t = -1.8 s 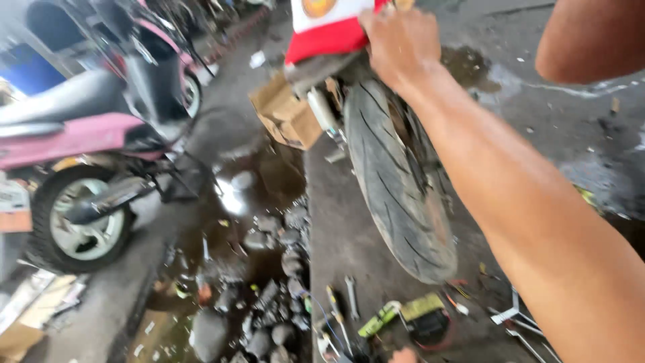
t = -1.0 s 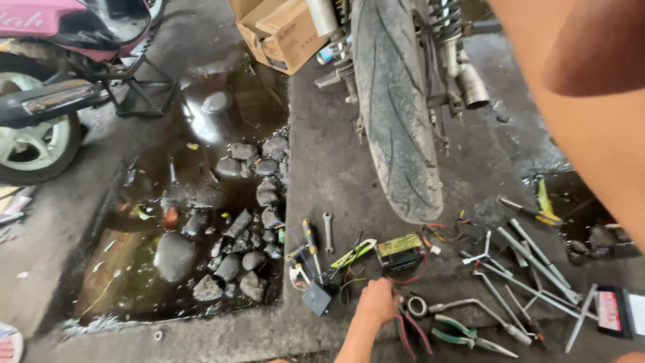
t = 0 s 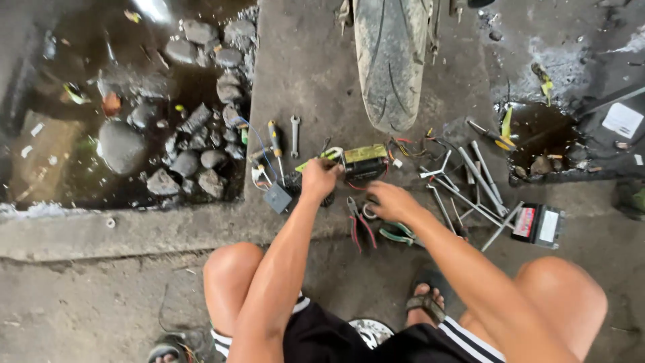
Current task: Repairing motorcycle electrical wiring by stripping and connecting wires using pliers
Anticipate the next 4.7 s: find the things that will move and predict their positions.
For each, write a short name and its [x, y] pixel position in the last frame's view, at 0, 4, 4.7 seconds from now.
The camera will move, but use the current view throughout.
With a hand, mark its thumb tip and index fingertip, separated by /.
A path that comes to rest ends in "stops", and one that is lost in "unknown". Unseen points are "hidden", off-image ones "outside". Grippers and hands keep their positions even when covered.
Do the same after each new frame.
right hand: [368, 209]/[367, 200] [358, 161]/[361, 159] [366, 179]/[365, 180]

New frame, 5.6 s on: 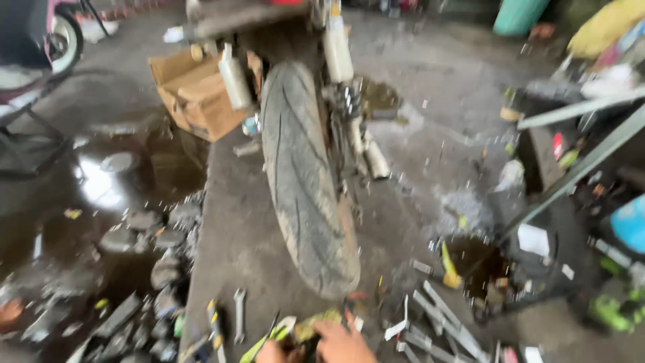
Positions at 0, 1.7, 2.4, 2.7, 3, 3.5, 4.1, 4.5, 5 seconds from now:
right hand: [320, 356]/[316, 342] [313, 358]/[318, 356] outside [316, 349]/[318, 350] outside/[319, 359] outside/[316, 351] [314, 359]/[317, 358] [307, 344]/[310, 345] [305, 346]/[307, 344]

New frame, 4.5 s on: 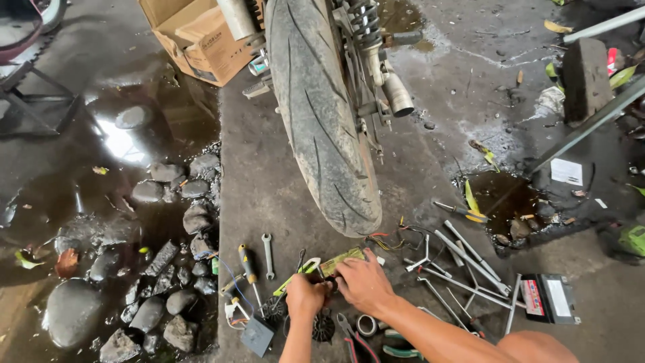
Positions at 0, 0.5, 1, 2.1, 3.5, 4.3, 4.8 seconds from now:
left hand: [331, 285]/[324, 283] [332, 285]/[321, 285] [329, 284]/[328, 287] [333, 286]/[328, 287] [330, 285]/[330, 289] [331, 284]/[320, 282] [322, 274]/[325, 277]
right hand: [338, 278]/[340, 278] [336, 279]/[338, 277] [336, 279]/[339, 278] [349, 296]/[349, 291] [337, 278]/[342, 280] [350, 275]/[346, 271] [354, 280]/[346, 274]

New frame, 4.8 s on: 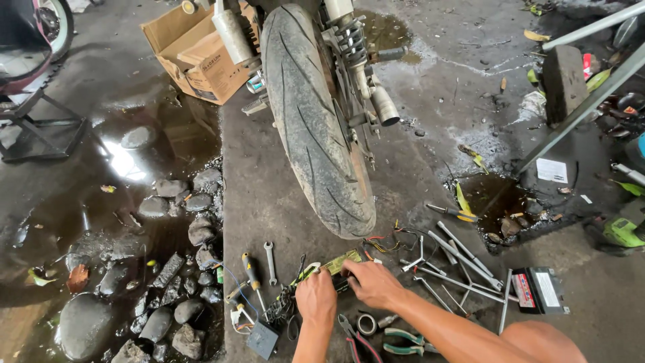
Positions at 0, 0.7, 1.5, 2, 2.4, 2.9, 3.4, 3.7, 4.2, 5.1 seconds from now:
small black LED lamp with wires: hidden hidden hidden hidden hidden [320, 303] [302, 287] [291, 278] [274, 263] [288, 280]
right hand: [351, 280]/[344, 275] [361, 292]/[347, 280] [357, 293]/[344, 283] [351, 299]/[351, 296] unknown

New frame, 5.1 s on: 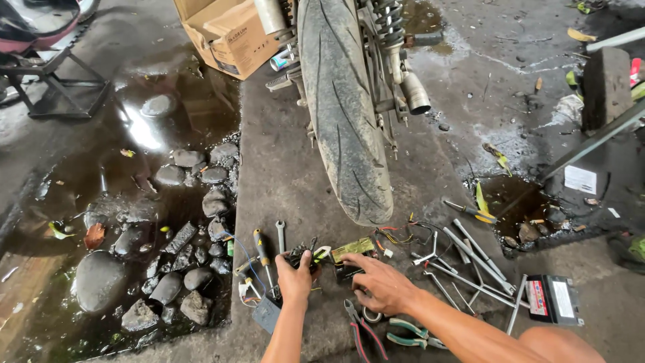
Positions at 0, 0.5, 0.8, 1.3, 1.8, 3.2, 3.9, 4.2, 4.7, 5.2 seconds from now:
small black LED lamp with wires: [298, 258] [297, 257] [295, 256] [295, 258] [306, 247] [324, 244] stops
left hand: [308, 253]/[292, 257] [308, 253]/[295, 256] [305, 253]/[293, 255] [305, 254]/[293, 255] [315, 244]/[304, 240] [334, 249]/[328, 229] [336, 249]/[328, 232] [326, 242]/[322, 237] [321, 238]/[300, 229] [322, 239]/[305, 234]
right hand: [357, 293]/[361, 291] [352, 294]/[355, 293] [351, 291]/[353, 290] [350, 294]/[352, 290] [343, 288]/[342, 280] [338, 278]/[344, 278] [338, 279]/[343, 279] [338, 288]/[340, 286] [339, 284]/[341, 283] [337, 281]/[342, 280]

